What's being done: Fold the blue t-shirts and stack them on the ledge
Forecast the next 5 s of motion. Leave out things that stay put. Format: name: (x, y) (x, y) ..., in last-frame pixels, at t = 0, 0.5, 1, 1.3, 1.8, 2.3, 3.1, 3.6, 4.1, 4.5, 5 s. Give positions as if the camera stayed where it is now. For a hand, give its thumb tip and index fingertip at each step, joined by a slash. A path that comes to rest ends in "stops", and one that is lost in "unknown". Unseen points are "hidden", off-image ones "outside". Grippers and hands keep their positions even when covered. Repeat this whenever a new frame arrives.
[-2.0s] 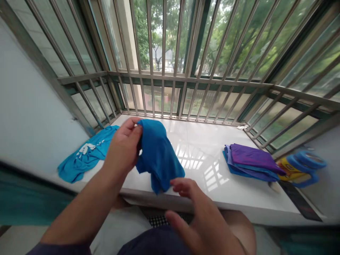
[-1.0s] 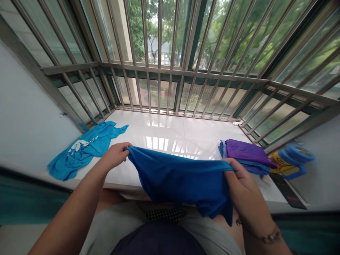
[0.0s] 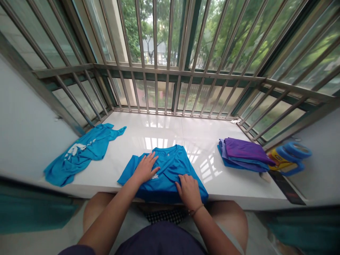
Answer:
blue t-shirt with chest logos: (165, 176) (168, 179) (166, 180) (166, 181) (164, 173) (166, 164) (168, 164) (163, 165) (161, 165) (157, 164) (157, 164)
left hand: (159, 168)/(159, 157) (140, 167)/(141, 159) (138, 164)/(136, 159) (137, 165)/(134, 164) (135, 151)/(133, 152) (153, 150)/(153, 144) (161, 173)/(161, 161) (189, 142)/(188, 135) (187, 142)/(189, 137) (182, 137)/(185, 136) (185, 140)/(184, 136)
right hand: (178, 183)/(178, 178) (226, 177)/(227, 176) (186, 176)/(186, 166) (192, 173)/(192, 165) (190, 149)/(193, 151) (180, 149)/(181, 143) (199, 165)/(196, 164) (206, 154)/(206, 152) (203, 146)/(203, 148) (182, 153)/(178, 151) (198, 156)/(198, 157)

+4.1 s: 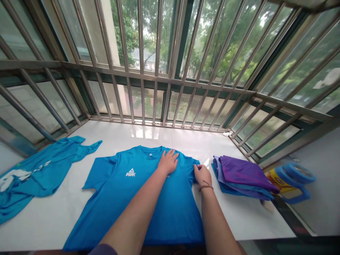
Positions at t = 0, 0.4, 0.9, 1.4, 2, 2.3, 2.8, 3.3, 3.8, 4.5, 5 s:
blue t-shirt with chest logos: (143, 193) (137, 196) (137, 193) (142, 193) (147, 196) (149, 197) (142, 188) (140, 189) stops
left hand: (177, 160)/(179, 153) (171, 153)/(175, 152) (175, 157)/(174, 152) (179, 155)/(177, 154) (181, 152)/(178, 154) (182, 154)/(181, 148) (184, 178)/(184, 171) (185, 184)/(186, 185) (177, 175)/(176, 168) (178, 180)/(181, 170) (175, 177)/(180, 171)
right hand: (195, 165)/(196, 167) (170, 178)/(165, 176) (190, 181)/(190, 182) (189, 178)/(188, 176) (187, 183)/(187, 180) (192, 181)/(191, 179) (197, 189)/(191, 181) (191, 188)/(188, 180) (193, 189)/(187, 185) (182, 183)/(184, 172) (182, 186)/(179, 174)

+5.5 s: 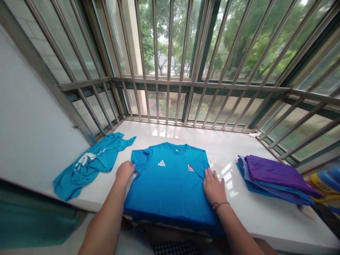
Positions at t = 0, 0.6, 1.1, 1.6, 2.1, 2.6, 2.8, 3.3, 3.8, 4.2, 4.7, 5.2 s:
blue t-shirt with chest logos: (171, 186) (177, 185) (177, 186) (177, 187) (174, 186) (172, 183) (172, 184) (173, 188) (173, 188) (177, 183) (179, 181) (175, 182)
left hand: (133, 164)/(131, 166) (146, 180)/(148, 172) (151, 182)/(152, 174) (140, 173)/(142, 171) (137, 175)/(144, 172) (135, 175)/(142, 171) (136, 175)/(142, 174) (141, 177)/(145, 172) (138, 175)/(141, 177) (148, 164)/(153, 162) (151, 150)/(152, 145) (156, 152)/(155, 146)
right hand: (206, 179)/(204, 170) (167, 182)/(165, 171) (160, 155)/(159, 155) (170, 167)/(170, 160) (161, 153)/(163, 152) (156, 144)/(156, 144) (155, 143)/(154, 143) (163, 164)/(159, 163) (162, 162)/(161, 162) (150, 181)/(148, 178) (159, 188)/(155, 182) (191, 175)/(190, 170)

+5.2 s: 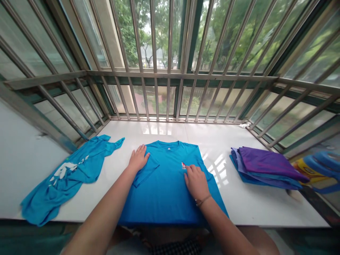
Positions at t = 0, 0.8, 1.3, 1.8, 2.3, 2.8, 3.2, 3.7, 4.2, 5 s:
blue t-shirt with chest logos: (170, 183) (170, 183) (169, 182) (169, 182) (170, 193) (170, 194) (170, 190) (171, 193) (171, 195) (171, 196)
left hand: (148, 153)/(146, 146) (148, 152)/(144, 145) (142, 148)/(139, 147) (145, 139)/(140, 142) (129, 176)/(126, 177) (138, 165)/(138, 159) (141, 158)/(139, 156) (133, 163)/(133, 162) (130, 187)/(131, 182) (128, 188)/(127, 186)
right hand: (186, 174)/(185, 168) (202, 180)/(201, 181) (194, 146)/(197, 146) (197, 143)/(197, 143) (212, 181)/(210, 181) (202, 166)/(201, 161) (200, 157)/(199, 156) (214, 170)/(211, 167) (220, 195)/(212, 186) (216, 173)/(216, 171)

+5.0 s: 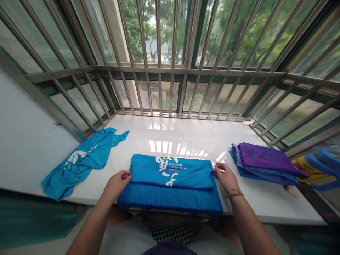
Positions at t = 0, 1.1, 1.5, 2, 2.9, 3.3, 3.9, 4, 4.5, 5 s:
left hand: (132, 175)/(131, 174) (170, 172)/(171, 167) (134, 159)/(132, 159) (136, 157)/(132, 157) (205, 186)/(204, 188) (203, 182)/(204, 186) (203, 182)/(204, 185) (203, 182)/(204, 185) (205, 185)/(207, 187) (206, 188)/(208, 189)
right hand: (214, 166)/(215, 165) (207, 159)/(206, 163) (208, 160)/(207, 164) (207, 158)/(206, 161) (208, 179)/(208, 183) (209, 184)/(210, 183) (206, 181)/(205, 179) (208, 180)/(206, 181) (204, 177)/(203, 185) (206, 167)/(208, 175)

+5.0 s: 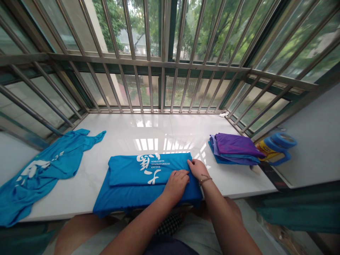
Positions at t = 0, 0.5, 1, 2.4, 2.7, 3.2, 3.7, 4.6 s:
blue t-shirt with chest logos: (149, 182) (150, 182) (150, 181) (155, 181) (152, 182) (158, 156) (160, 164) (162, 171)
left hand: (187, 180)/(189, 180) (191, 183)/(192, 177) (191, 184)/(192, 177) (128, 158)/(130, 152) (118, 164)/(116, 161) (121, 139)/(119, 139) (116, 184)/(119, 181) (132, 187)/(133, 187)
right hand: (188, 160)/(189, 167) (192, 155)/(192, 160) (191, 149)/(190, 155) (185, 158)/(185, 151) (187, 159)/(187, 156) (193, 138)/(193, 137) (204, 173)/(198, 171) (182, 156)/(183, 149)

